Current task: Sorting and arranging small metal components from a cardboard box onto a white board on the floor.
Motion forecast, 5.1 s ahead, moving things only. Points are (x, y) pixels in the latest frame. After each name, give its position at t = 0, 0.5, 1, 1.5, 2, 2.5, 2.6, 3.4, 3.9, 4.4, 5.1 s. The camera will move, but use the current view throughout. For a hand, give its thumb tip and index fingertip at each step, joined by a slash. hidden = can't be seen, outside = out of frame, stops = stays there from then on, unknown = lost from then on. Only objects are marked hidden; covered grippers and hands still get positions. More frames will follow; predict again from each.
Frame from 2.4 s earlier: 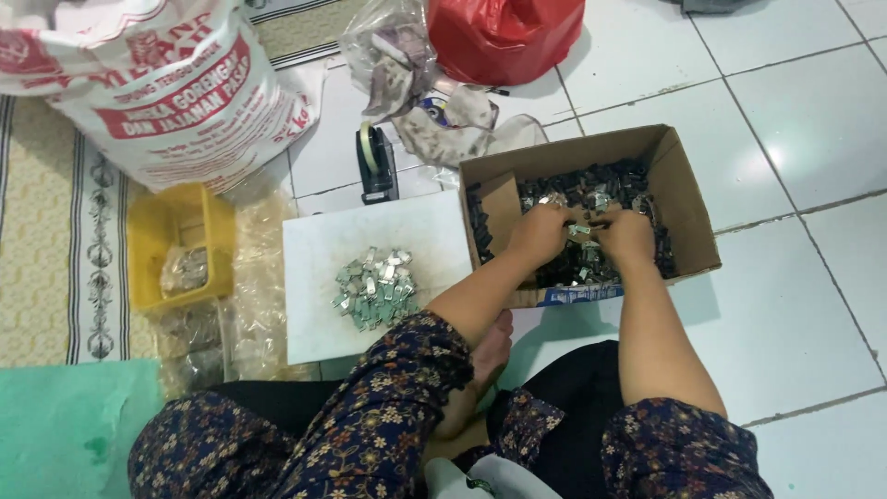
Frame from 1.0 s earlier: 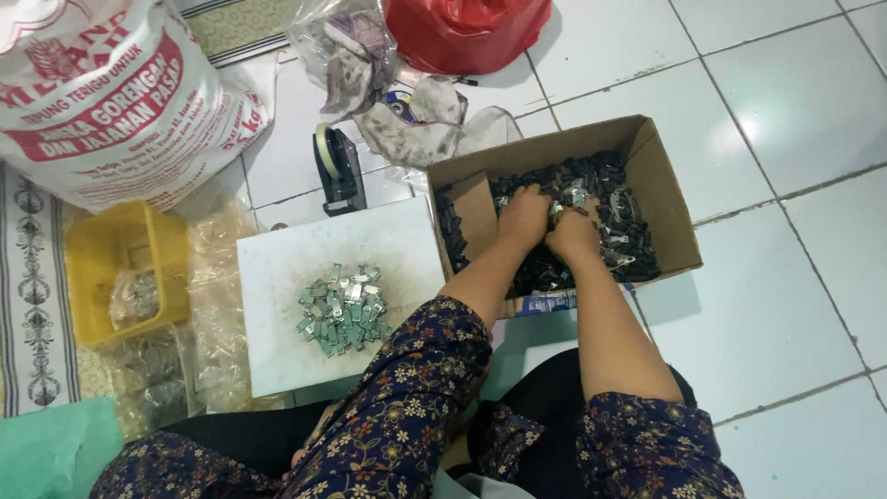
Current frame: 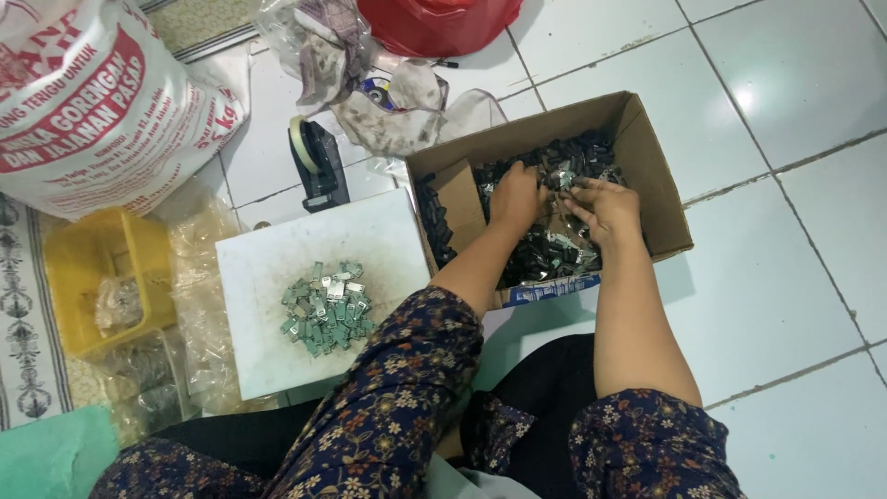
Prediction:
bunch of small silver metal pieces: (554, 195) (477, 223) (333, 320) (309, 313) hidden hidden hidden hidden hidden hidden hidden
left hand: (540, 189)/(532, 187) (478, 233)/(464, 216) (328, 326)/(323, 312) (272, 328)/(272, 314) (343, 285)/(343, 269) (517, 246)/(523, 233) (528, 243)/(533, 231) (503, 210)/(508, 190) (523, 240)/(526, 216) stops
right hand: (574, 191)/(579, 181) (484, 221)/(487, 201) (333, 317)/(330, 298) (342, 293)/(327, 279) (498, 231)/(497, 210) (565, 234)/(562, 224) (564, 233)/(562, 222) (571, 204)/(576, 186) (552, 241)/(554, 233) (566, 190)/(562, 171) (554, 173)/(557, 155)

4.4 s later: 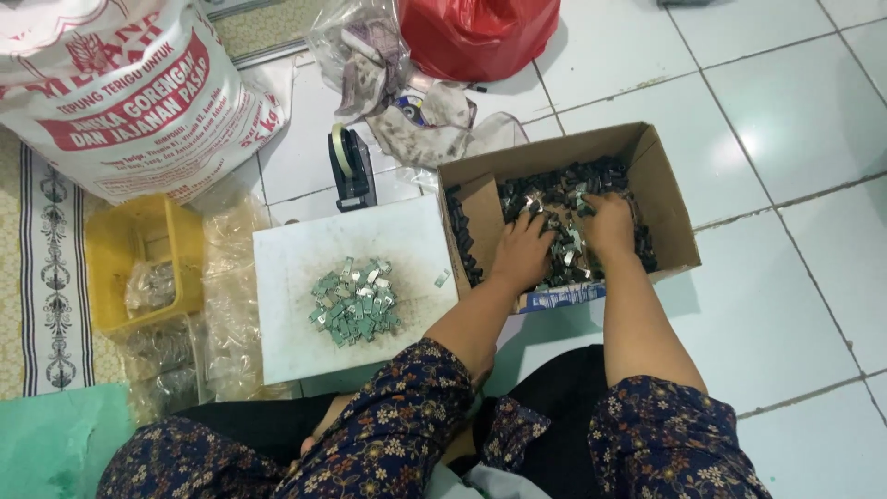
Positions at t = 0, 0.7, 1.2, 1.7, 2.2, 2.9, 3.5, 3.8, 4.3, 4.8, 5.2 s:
bunch of small silver metal pieces: hidden hidden hidden hidden (565, 230) (548, 262) (543, 267) (520, 264) (354, 328) (346, 319) (338, 317)
left hand: (544, 254)/(550, 236) (545, 260)/(549, 239) (555, 221)/(556, 209) (554, 213)/(554, 201) (543, 223)/(549, 216) (545, 258)/(535, 249) (540, 259)/(535, 247) (518, 256)/(510, 240) (347, 326)/(340, 312) (330, 316)/(327, 305) (316, 314)/(319, 302)
right hand: (591, 218)/(587, 200) (579, 201)/(582, 185) (574, 214)/(576, 203) (583, 218)/(578, 205) (572, 235)/(575, 221) (552, 264)/(560, 256) (549, 262)/(557, 254) (521, 265)/(524, 255) (357, 321)/(363, 312) (362, 309)/(368, 294) (370, 302)/(366, 286)

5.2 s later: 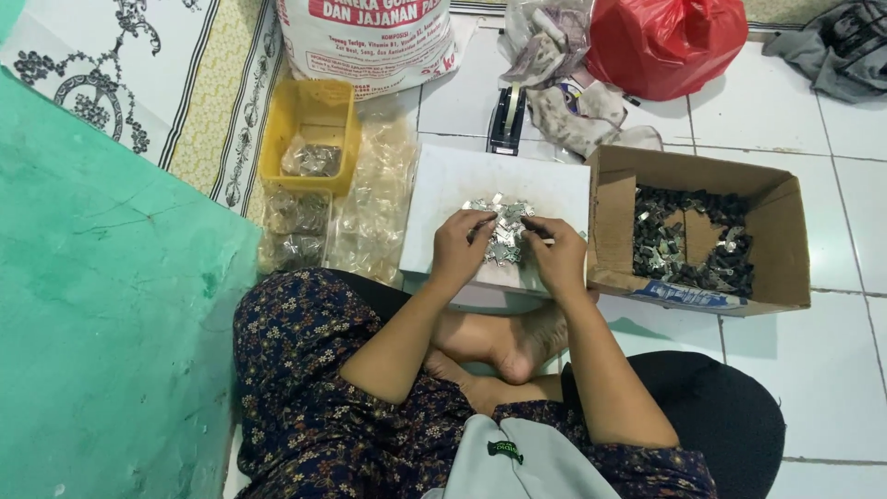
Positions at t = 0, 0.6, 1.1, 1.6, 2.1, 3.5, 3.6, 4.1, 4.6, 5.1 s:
bunch of small silver metal pieces: hidden hidden hidden hidden hidden hidden (685, 256) (690, 241) stops
left hand: (491, 223)/(495, 215) (597, 217)/(602, 207) (667, 251)/(674, 249) (659, 256)/(663, 251) (664, 267)/(663, 254) (664, 264)/(670, 253) (677, 254)/(682, 246) (690, 228)/(692, 224) (698, 227)/(695, 223) (698, 231)/(697, 225)
right hand: (526, 234)/(528, 219) (724, 240)/(729, 231) (695, 249)/(693, 242) (699, 259)/(699, 260) (709, 258)/(714, 250) (681, 272)/(680, 270) (683, 265)/(683, 263) (699, 242)/(703, 241) stops

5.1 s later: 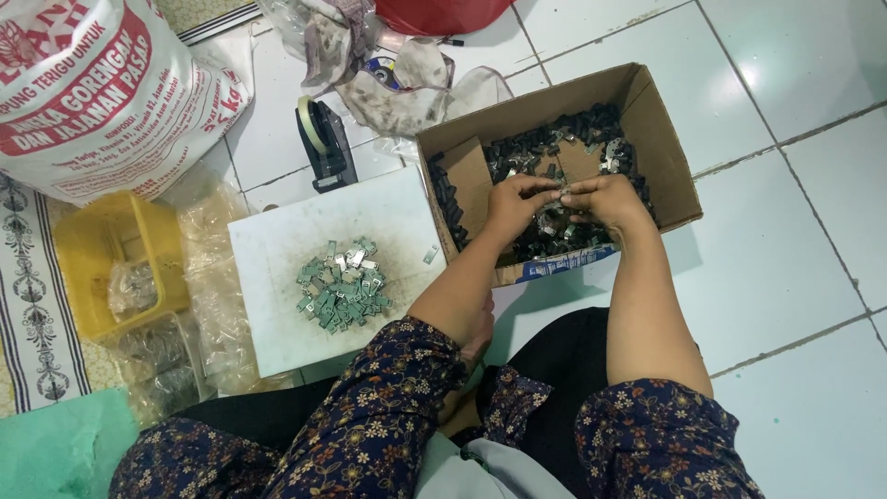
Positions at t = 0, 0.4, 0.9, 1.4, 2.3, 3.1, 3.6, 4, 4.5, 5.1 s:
bunch of small silver metal pieces: (560, 200) (554, 192) (553, 201) (425, 284) hidden hidden hidden hidden hidden hidden
left hand: (555, 191)/(554, 181) (546, 184)/(541, 177) (538, 200)/(529, 192) (423, 279)/(417, 265) (280, 325)/(272, 306) (511, 234)/(518, 220) (528, 222)/(529, 214) (527, 213)/(530, 209) (527, 187)/(524, 186) (531, 211)/(543, 199)
right hand: (560, 201)/(566, 189) (562, 189)/(567, 181) (576, 192)/(584, 180) (430, 289)/(427, 262) (368, 313)/(373, 276) (581, 217)/(577, 203) (562, 221)/(561, 220) (548, 223)/(549, 216) (572, 204)/(571, 197) (576, 206)/(576, 202)

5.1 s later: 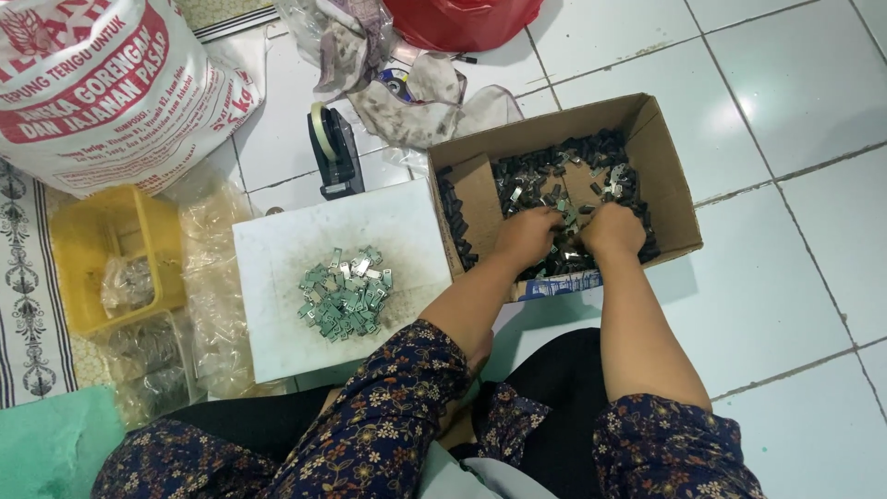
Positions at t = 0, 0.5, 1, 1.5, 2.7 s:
left hand: (549, 233)/(562, 221) (549, 229)/(558, 217) (549, 231)/(560, 228) (557, 249)/(557, 238) (577, 225)/(587, 219)
right hand: (595, 230)/(594, 226) (594, 233)/(594, 231) (590, 236)/(590, 226) (602, 222)/(614, 216) (630, 226)/(635, 231)

